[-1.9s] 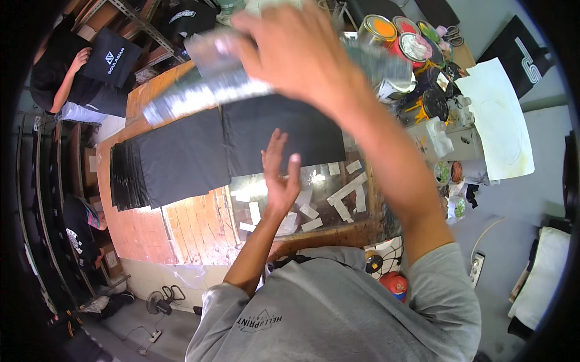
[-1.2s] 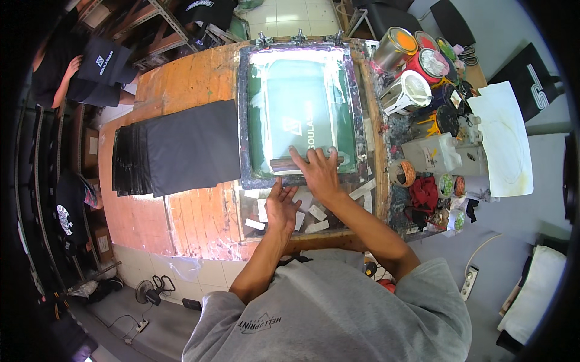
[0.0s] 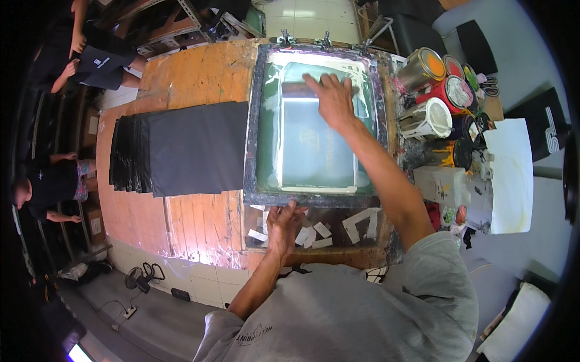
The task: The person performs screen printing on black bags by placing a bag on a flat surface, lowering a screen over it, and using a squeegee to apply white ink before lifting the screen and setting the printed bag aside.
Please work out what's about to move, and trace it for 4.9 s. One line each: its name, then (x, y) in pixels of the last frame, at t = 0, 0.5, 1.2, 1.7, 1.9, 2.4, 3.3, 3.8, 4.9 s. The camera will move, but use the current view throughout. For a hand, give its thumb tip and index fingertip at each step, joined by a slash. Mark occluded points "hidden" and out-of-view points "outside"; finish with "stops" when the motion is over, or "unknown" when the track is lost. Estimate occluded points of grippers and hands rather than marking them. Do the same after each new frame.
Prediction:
green mesh printing screen frame: (314, 125) (324, 124) (289, 45) (304, 52) (302, 53) (308, 50) (302, 58) (306, 60) (329, 50)
wooden squeegee: (317, 90) (330, 174) outside outside (344, 1) (345, 2) hidden hidden outside
black bag: hidden hidden (304, 140) (100, 173) (119, 71) stops
black bag: (198, 149) (198, 149) (198, 149) (198, 149) (198, 149) (198, 149) (243, 154) (246, 155) (313, 139)
left hand: (292, 203)/(289, 204) (286, 199)/(289, 186) (257, 129)/(250, 133) (123, 139)/(114, 139) (149, 163)/(133, 167) (217, 170)/(201, 161) (294, 174)/(299, 161) (303, 181)/(304, 174) (332, 176)/(328, 151)
right hand: (326, 94)/(305, 75) (307, 182)/(316, 146) outside outside outside outside outside outside outside

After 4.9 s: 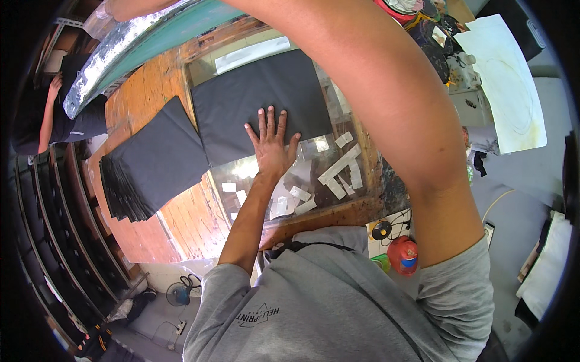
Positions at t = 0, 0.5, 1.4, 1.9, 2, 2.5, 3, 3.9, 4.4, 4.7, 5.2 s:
green mesh printing screen frame: (163, 32) (163, 32) (185, 41) (255, 89) (257, 92) (260, 90) (259, 92) (233, 92) (152, 60) (176, 32) (149, 27)
wooden squeegee: (104, 16) (104, 21) (142, 23) (270, 132) (271, 134) (252, 87) (256, 23) (255, 142) (217, 81) (188, 31) outside
black bag: (261, 105) (261, 106) (257, 109) hidden hidden hidden hidden hidden (262, 107) (253, 107) (129, 141)
left hand: (296, 134)/(282, 112) (300, 137)/(282, 114) (289, 137)/(269, 112) (248, 167)/(257, 165) (249, 166)/(259, 169) (253, 170)/(260, 169) (255, 176)/(262, 177) (230, 171)/(238, 161) (208, 121)/(199, 128) (200, 116)/(195, 122) (159, 154)/(155, 160)
right hand: outside outside (142, 15)/outside (273, 135)/(252, 117) (276, 137)/(256, 119) (259, 86)/(240, 77) (267, 26)/(246, 15) (244, 157)/(231, 123) (136, 9)/(183, 6) outside outside

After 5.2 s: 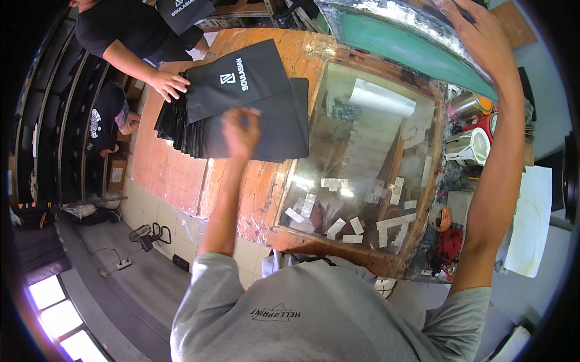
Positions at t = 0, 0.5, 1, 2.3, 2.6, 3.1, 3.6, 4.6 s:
green mesh printing screen frame: (408, 41) (405, 45) (413, 52) (423, 62) (408, 53) (413, 88) (376, 128) (372, 128)
wooden squeegee: (458, 9) (431, 4) (403, 1) hidden hidden (413, 46) (370, 165) (395, 79)
black bag: (267, 127) (264, 122) (362, 135) (369, 140) (368, 140) (379, 144) hidden hidden
left hand: (257, 113)/(248, 114) (307, 137)/(298, 133) (388, 168)/(393, 147) (379, 182)/(376, 155) (378, 182)/(377, 155) (379, 176)/(372, 145) (331, 179)/(333, 184) (330, 189)/(331, 190)
right hand: outside/(452, 12) (442, 14)/(454, 25) (432, 10)/(440, 25) (457, 26)/(450, 21) (445, 17)/(441, 22) (419, 49)/(424, 53) (370, 171)/(367, 148) (400, 86)/(393, 65)

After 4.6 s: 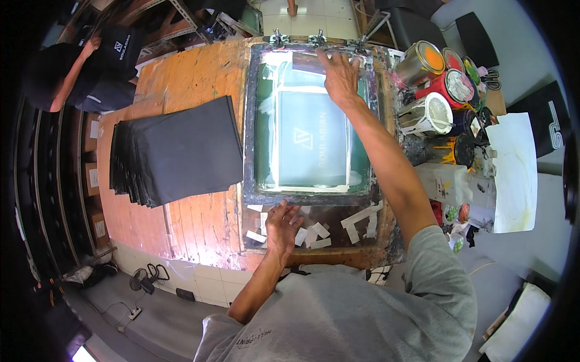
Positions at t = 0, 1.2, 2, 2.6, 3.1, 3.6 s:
green mesh printing screen frame: (311, 125) (279, 72) (304, 34) (297, 42) (304, 48) (320, 41)
wooden squeegee: (324, 63) hidden hidden hidden hidden outside
black bag: hidden (307, 143) (101, 85) stops
black bag: (195, 149) (195, 149) (193, 160) (196, 154) (267, 141) (315, 136)
left hand: (281, 203)/(285, 201) (250, 132)/(240, 137) (231, 160)/(224, 162) (234, 158)/(227, 158) (311, 159)/(308, 138) (343, 169)/(340, 145)
right hand: (332, 69)/(319, 49) (318, 19)/(347, 34) outside outside outside outside

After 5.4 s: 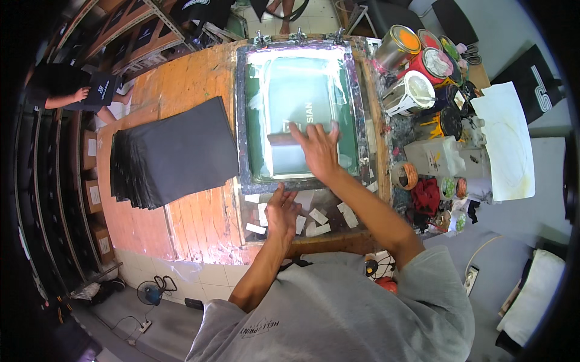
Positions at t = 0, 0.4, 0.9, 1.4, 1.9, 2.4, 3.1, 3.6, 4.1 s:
green mesh printing screen frame: (301, 116) (300, 114) (298, 112) (300, 107) (270, 60) (307, 27) (274, 29) (268, 33) (290, 25)
wooden squeegee: (301, 138) (297, 69) (298, 80) (311, 159) hidden hidden hidden hidden outside
black bag: hidden hidden hidden hidden (301, 125) (218, 123) (126, 64) stops
black bag: (190, 149) (190, 149) (190, 149) (190, 149) (190, 149) (190, 149) (192, 151) (255, 131) (298, 122)
left hand: (279, 183)/(279, 187) (278, 185)/(282, 185) (280, 185)/(280, 188) (272, 178)/(274, 176) (234, 122)/(224, 127) (164, 131)/(160, 135) (231, 152)/(227, 156) (299, 143)/(287, 122) (336, 148)/(326, 125)
right hand: (308, 145)/(293, 129) (303, 72)/(288, 57) (308, 83)/(287, 68) (296, 169)/(294, 138) (287, 0)/(306, 10) outside outside outside outside

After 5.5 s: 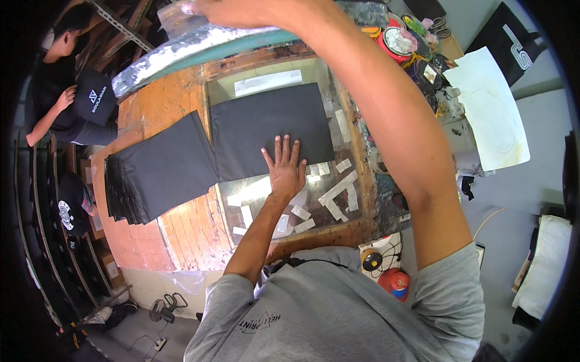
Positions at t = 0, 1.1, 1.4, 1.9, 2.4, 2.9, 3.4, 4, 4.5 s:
green mesh printing screen frame: (236, 43) (271, 116) (270, 117) (270, 118) (262, 110) (235, 86) (218, 35) (218, 44) (210, 46)
wooden squeegee: (188, 15) (273, 148) (264, 84) (256, 67) (275, 163) (222, 53) hidden hidden hidden
black bag: (270, 131) hidden hidden hidden hidden (269, 132) (214, 134) (144, 139) (144, 139)
black bag: (172, 165) (172, 165) (172, 165) (172, 165) (172, 165) (172, 165) (172, 165) (168, 176) (221, 152)
left hand: (303, 161)/(297, 142) (260, 187)/(265, 187) (261, 191)/(267, 190) (264, 193)/(265, 196) (256, 186)/(255, 184) (211, 132)/(206, 139) (162, 146)/(160, 151) (216, 170)/(210, 172) (262, 152)/(248, 136)
right hand: outside (282, 150)/(261, 134) (271, 85)/(252, 71) (264, 69)/(243, 58) (274, 173)/(253, 150) (214, 49)/(237, 42) outside outside (199, 2)/outside

